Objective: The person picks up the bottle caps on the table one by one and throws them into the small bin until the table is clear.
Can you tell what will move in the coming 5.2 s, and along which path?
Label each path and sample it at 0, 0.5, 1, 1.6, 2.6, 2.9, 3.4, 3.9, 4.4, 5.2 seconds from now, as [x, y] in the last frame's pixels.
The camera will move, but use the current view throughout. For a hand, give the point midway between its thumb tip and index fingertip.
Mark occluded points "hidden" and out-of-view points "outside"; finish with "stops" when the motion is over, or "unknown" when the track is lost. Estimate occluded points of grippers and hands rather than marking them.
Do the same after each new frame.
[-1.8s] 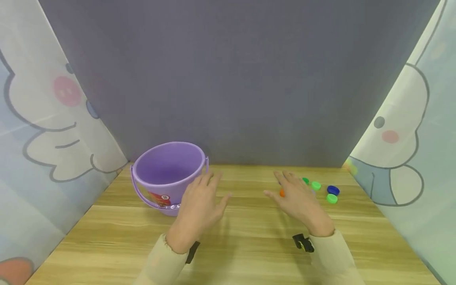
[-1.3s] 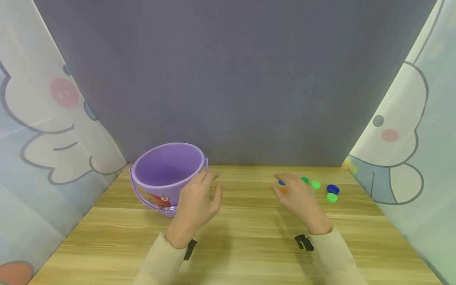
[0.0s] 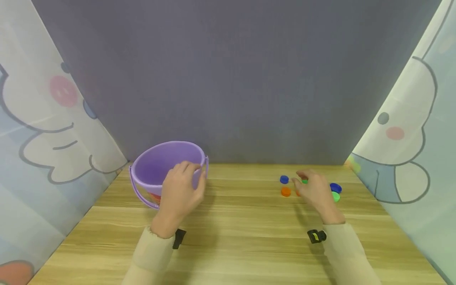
purple plastic bucket: [170, 177] [170, 177] [170, 177] [169, 177] [170, 176] [170, 176] [170, 176] [170, 176] [173, 176] [182, 175]
left hand: [199, 173] [195, 177] [192, 179] [189, 179] [188, 180] [188, 180] [186, 181] [188, 181] [190, 181] [195, 182]
right hand: [298, 178] [298, 182] [293, 185] [288, 190] [286, 199] [288, 200] [290, 199] [290, 196] [289, 195] [288, 190]

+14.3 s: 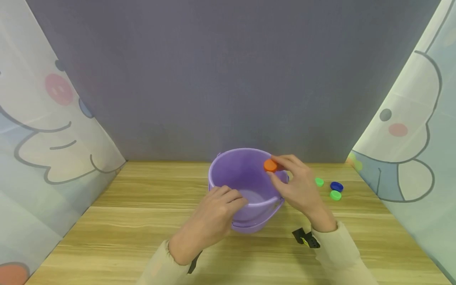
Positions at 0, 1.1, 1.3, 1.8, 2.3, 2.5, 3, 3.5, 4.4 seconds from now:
orange bottle cap: [271, 165] [262, 169] [261, 169] [261, 169] [253, 192] stops
right hand: [272, 169] [263, 173] [262, 173] [261, 173] [263, 172] [265, 171] [269, 169] [276, 164] unknown

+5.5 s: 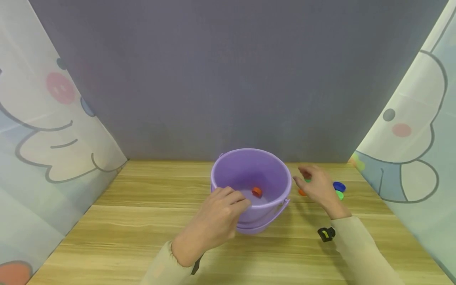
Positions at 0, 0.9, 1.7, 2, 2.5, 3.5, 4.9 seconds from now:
orange bottle cap: [303, 192] [303, 192] [304, 190] [303, 190] [303, 191] [302, 192] [296, 185]
right hand: [301, 175] [305, 187] [305, 191] [306, 195] [306, 196] [304, 195] [295, 189]

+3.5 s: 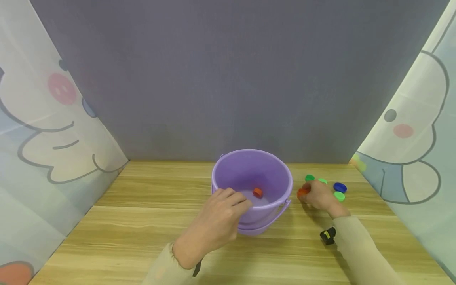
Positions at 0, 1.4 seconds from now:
orange bottle cap: [303, 193] [297, 186]
right hand: [305, 196] [296, 190]

